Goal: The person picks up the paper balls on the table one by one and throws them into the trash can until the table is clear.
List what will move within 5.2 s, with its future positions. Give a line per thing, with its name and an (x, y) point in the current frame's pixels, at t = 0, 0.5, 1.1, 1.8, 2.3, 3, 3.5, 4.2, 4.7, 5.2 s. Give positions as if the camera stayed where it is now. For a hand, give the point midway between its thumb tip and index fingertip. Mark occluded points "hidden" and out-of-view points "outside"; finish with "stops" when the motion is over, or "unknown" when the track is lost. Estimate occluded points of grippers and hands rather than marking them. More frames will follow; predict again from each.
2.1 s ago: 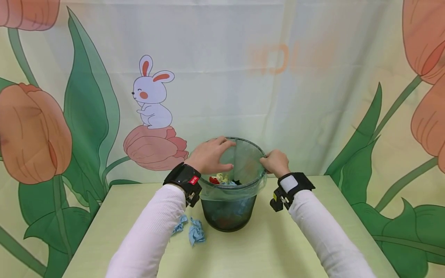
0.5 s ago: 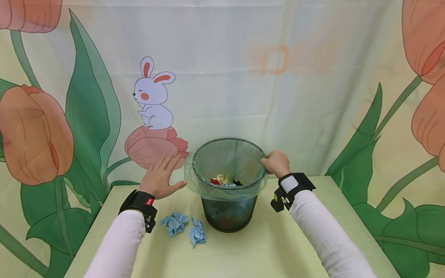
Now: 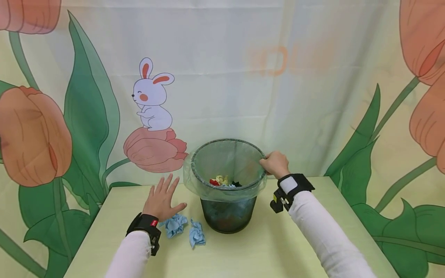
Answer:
crumpled blue paper ball: (175, 225) (175, 225) (179, 231) (174, 239) (172, 233) (171, 214) (167, 196) (163, 179) (162, 164) (170, 155)
left hand: (182, 185) (188, 202) (184, 224) (176, 231) (173, 224) (174, 207) (171, 191) (168, 176) (167, 163) (175, 155)

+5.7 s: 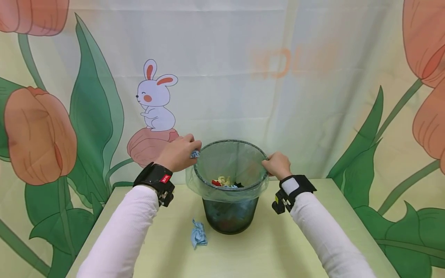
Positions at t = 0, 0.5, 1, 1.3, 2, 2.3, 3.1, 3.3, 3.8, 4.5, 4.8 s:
crumpled blue paper ball: (195, 154) (204, 156) (217, 160) (225, 163) (232, 163) (228, 164) (214, 183) stops
left hand: (196, 154) (205, 155) (216, 159) (223, 163) (230, 162) (229, 161) (206, 156) (196, 156) (185, 161) (186, 188) (191, 196)

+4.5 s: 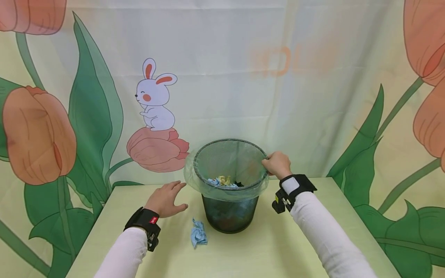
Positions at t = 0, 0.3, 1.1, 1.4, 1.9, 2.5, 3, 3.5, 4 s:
crumpled blue paper ball: (199, 234) (199, 234) (199, 234) (201, 233) (200, 239) (196, 240) (190, 234) (181, 218) (174, 204)
left hand: (185, 188) (191, 196) (200, 212) (205, 220) (204, 230) (196, 230) (190, 225) (184, 211) (178, 197)

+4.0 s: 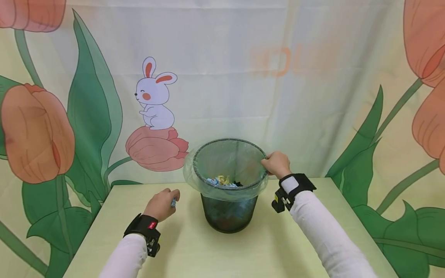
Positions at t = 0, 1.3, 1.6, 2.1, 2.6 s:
crumpled blue paper ball: (173, 203) (176, 161) (184, 156) (200, 153) (222, 152)
left hand: (177, 197) (180, 161) (187, 156) (201, 154) (219, 153)

